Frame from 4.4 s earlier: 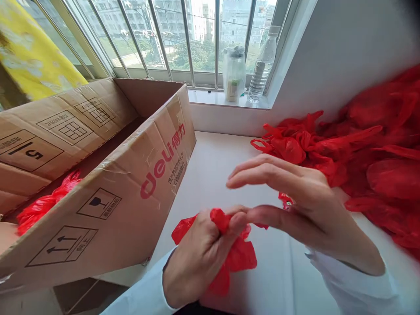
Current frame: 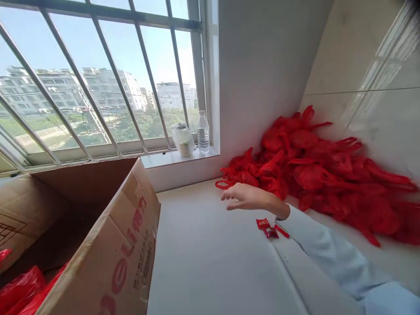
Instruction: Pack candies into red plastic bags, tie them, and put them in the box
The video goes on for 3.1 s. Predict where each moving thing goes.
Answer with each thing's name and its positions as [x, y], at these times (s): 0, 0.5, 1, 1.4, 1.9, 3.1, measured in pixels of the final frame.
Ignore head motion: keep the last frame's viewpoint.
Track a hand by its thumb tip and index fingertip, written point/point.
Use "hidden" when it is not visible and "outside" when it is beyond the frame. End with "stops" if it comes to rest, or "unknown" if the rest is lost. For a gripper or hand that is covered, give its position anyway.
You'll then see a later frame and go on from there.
red plastic bag: [248, 179] [252, 182] [218, 221] [216, 269] [211, 279] [228, 278]
right hand: [225, 207]/[224, 203] [242, 181]/[243, 179] [231, 212]/[232, 216] [245, 270]/[238, 277] [227, 258]/[229, 268] [263, 254]/[256, 221]

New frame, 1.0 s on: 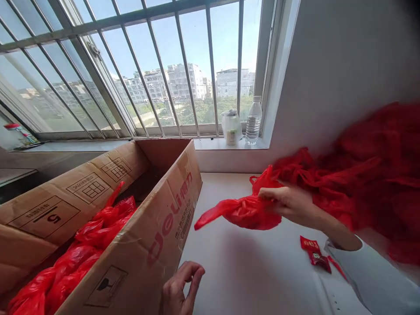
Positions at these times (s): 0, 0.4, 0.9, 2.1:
red plastic bag: [249, 213] [238, 255] [231, 259] [248, 274]
left hand: [199, 269]/[199, 278] [221, 271]/[230, 263] [221, 264]/[220, 267] [229, 277]/[223, 256]
right hand: [266, 209]/[266, 213] [268, 271]/[258, 273] [250, 249]/[250, 259] [298, 272]/[297, 232]

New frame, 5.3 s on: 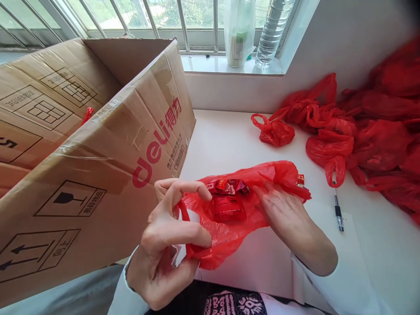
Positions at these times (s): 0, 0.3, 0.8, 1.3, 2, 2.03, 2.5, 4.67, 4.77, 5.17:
red plastic bag: [236, 214] [233, 212] [266, 199] [256, 242] [223, 241] [221, 242] [223, 237] hidden hidden hidden
red plastic bag: [276, 132] [276, 132] [276, 132] [276, 132] [276, 132] [276, 132] [276, 132] hidden [275, 114] [270, 122]
right hand: [272, 204]/[258, 197] [292, 181]/[283, 162] [410, 157]/[408, 164] [207, 203]/[213, 211] [274, 251]/[277, 269] [272, 279]/[273, 296] [214, 203]/[186, 192] [237, 117]/[244, 114] [278, 125]/[283, 124] [276, 127]/[279, 120]

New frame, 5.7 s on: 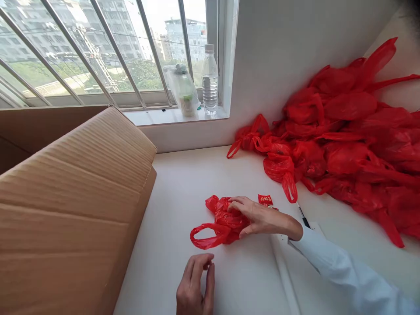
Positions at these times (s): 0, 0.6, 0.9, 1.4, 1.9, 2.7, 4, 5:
red plastic bag: [228, 219] [213, 246] [213, 260] [214, 256] [211, 271] [199, 287] [229, 281] [232, 269]
red printed snack packet: hidden hidden hidden hidden hidden hidden [223, 261] [227, 281]
left hand: [208, 267]/[215, 262] [197, 312]/[230, 304] [211, 263]/[206, 250] [181, 263]/[179, 271] [206, 257]/[212, 253] [169, 284]/[166, 269] [213, 306]/[209, 259] [215, 273]/[209, 314]
right hand: [241, 237]/[229, 215] [229, 231]/[227, 235] [231, 248]/[231, 251] [247, 236]/[251, 240] [220, 247]/[207, 246] outside [256, 292]/[256, 279] [231, 258]/[244, 270]

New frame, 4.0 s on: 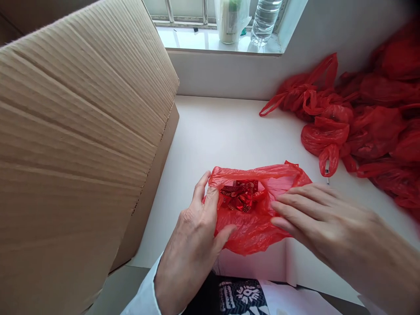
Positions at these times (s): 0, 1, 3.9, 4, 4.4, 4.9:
red plastic bag: [253, 208] [253, 202] hidden [275, 240] [261, 231] [250, 238]
red printed snack packet: [240, 196] [241, 211] hidden hidden hidden hidden
left hand: [224, 223]/[229, 190] [231, 202]/[221, 226] unknown
right hand: [277, 223]/[273, 216] [248, 195]/[257, 208] unknown

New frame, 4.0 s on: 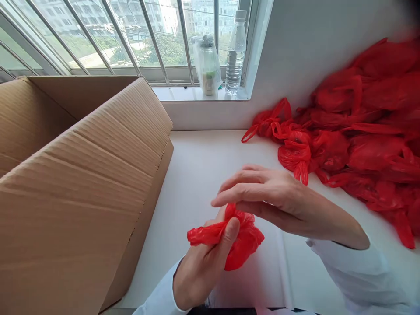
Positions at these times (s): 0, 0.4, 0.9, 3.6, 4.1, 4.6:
red plastic bag: [238, 239] [234, 238] [224, 243] hidden hidden hidden
left hand: [236, 221]/[247, 233] [234, 213]/[247, 230] [236, 243]/[242, 225] [188, 268]/[183, 277] [230, 243]/[231, 251] [295, 241]/[290, 233]
right hand: [235, 219]/[211, 218] [244, 208]/[243, 212] [256, 268]/[247, 278] unknown

